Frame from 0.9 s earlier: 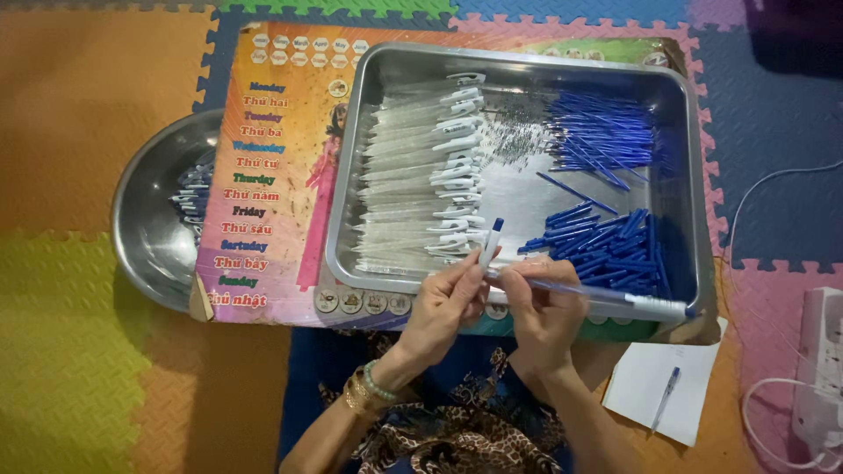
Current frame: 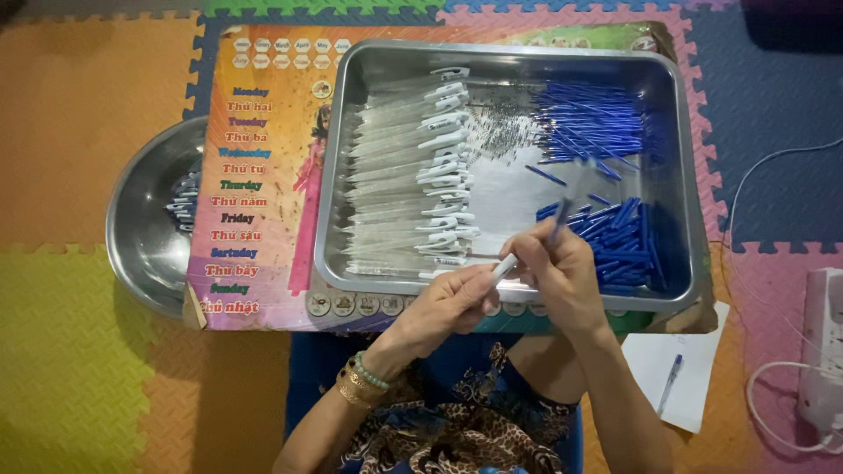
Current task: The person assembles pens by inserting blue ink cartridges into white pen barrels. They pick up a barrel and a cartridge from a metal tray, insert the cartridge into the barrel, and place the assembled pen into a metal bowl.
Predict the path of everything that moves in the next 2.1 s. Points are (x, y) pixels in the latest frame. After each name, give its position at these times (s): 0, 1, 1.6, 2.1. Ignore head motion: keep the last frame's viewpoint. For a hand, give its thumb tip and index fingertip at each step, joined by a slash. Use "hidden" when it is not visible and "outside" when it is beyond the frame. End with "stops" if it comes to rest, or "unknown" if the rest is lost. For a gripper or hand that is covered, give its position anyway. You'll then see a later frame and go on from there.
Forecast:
clear pen with white clip and blue cartridge: (561, 220) (668, 224) (584, 209) (581, 209)
white-topped pen with blue end: (498, 273) (515, 273) (529, 235) hidden
left hand: (487, 274)/(510, 267) (508, 285)/(533, 267) (500, 242)/(498, 251) (496, 230)/(498, 233)
right hand: (518, 236)/(507, 250) (642, 233)/(647, 244) (543, 224)/(524, 234) (540, 229)/(525, 232)

